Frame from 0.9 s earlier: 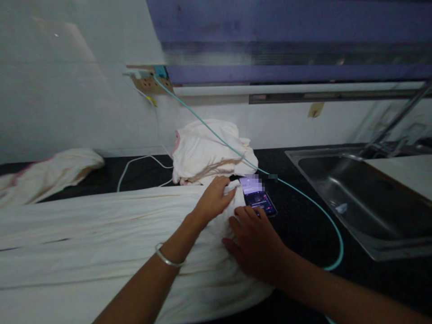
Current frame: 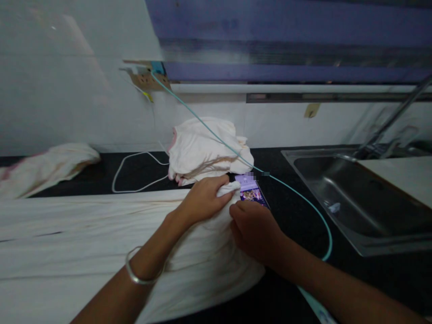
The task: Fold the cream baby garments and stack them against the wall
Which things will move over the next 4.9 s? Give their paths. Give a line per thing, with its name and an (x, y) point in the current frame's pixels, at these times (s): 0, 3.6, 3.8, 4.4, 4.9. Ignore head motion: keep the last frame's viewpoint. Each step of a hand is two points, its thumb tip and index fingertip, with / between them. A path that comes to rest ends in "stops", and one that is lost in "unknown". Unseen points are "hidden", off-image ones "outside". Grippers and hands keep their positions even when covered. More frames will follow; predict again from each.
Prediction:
long cream baby garment with pink trim: (125, 248) (81, 298) (64, 298) (40, 306) outside
right hand: (235, 222)/(234, 223) (225, 237)/(227, 235) (225, 237)/(227, 236) (222, 238)/(227, 236) (184, 182)/(191, 186)

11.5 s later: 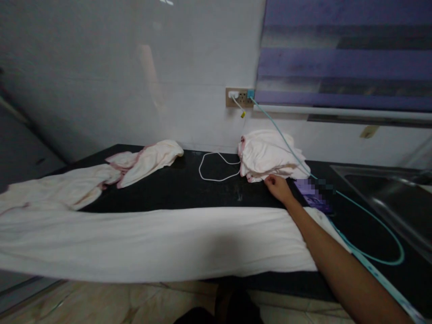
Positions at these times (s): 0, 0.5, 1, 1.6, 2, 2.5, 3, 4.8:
long cream baby garment with pink trim: hidden hidden (219, 233) (222, 222) (230, 222) (243, 220) (246, 221) (251, 222)
right hand: (266, 180)/(265, 184) (266, 181)/(264, 184) (264, 180)/(263, 183) (269, 197)/(270, 196) (288, 218)/(289, 207) (286, 202)/(288, 203) (284, 213)/(283, 201) (284, 207)/(287, 203)

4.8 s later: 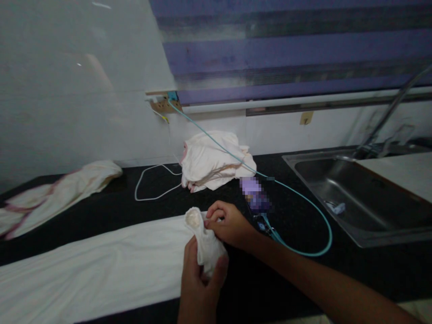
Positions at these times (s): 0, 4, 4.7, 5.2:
long cream baby garment with pink trim: (128, 268) (93, 282) (103, 272) (107, 272)
left hand: (222, 248)/(209, 232) (144, 254)/(128, 243) (176, 246)/(171, 226) (174, 250)/(171, 228)
right hand: (204, 225)/(209, 219) (195, 261)/(198, 226) (226, 225)/(221, 217) (201, 228)/(206, 238)

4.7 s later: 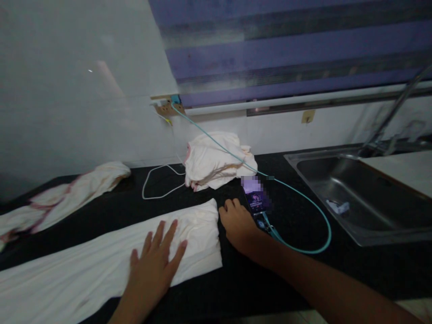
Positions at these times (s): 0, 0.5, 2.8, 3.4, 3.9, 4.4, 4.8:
long cream baby garment with pink trim: (115, 263) (118, 262) (167, 261) (153, 275) (150, 277) (106, 290) (138, 269)
right hand: (227, 222)/(222, 214) (203, 225)/(207, 234) (215, 212)/(209, 200) (198, 239)/(190, 214) (193, 264)/(184, 237) (189, 269)/(180, 227) (205, 232)/(201, 208)

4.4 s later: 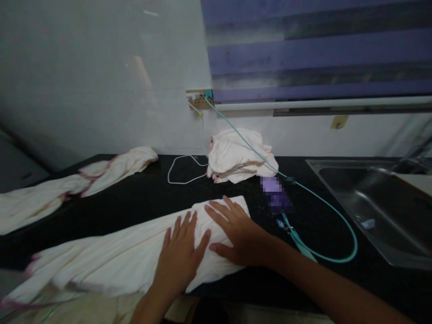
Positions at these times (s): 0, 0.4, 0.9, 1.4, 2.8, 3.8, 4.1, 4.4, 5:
long cream baby garment with pink trim: (145, 252) (168, 241) (164, 241) (181, 226) (176, 225) (149, 228) (153, 227) (170, 221) (188, 219)
left hand: (205, 238)/(199, 218) (227, 221)/(223, 201) (212, 230)/(205, 210) (178, 219)/(183, 202) (194, 198)/(196, 182) (200, 217)/(194, 225) (203, 216)/(197, 225) (218, 212)/(216, 220) (218, 187)/(234, 197)
right hand: (213, 250)/(207, 210) (228, 220)/(224, 198) (230, 225)/(229, 203) (231, 229)/(228, 204) (229, 225)/(228, 201) (237, 208)/(238, 212) (225, 213)/(229, 209) (238, 195)/(238, 188) (239, 198)/(234, 185)

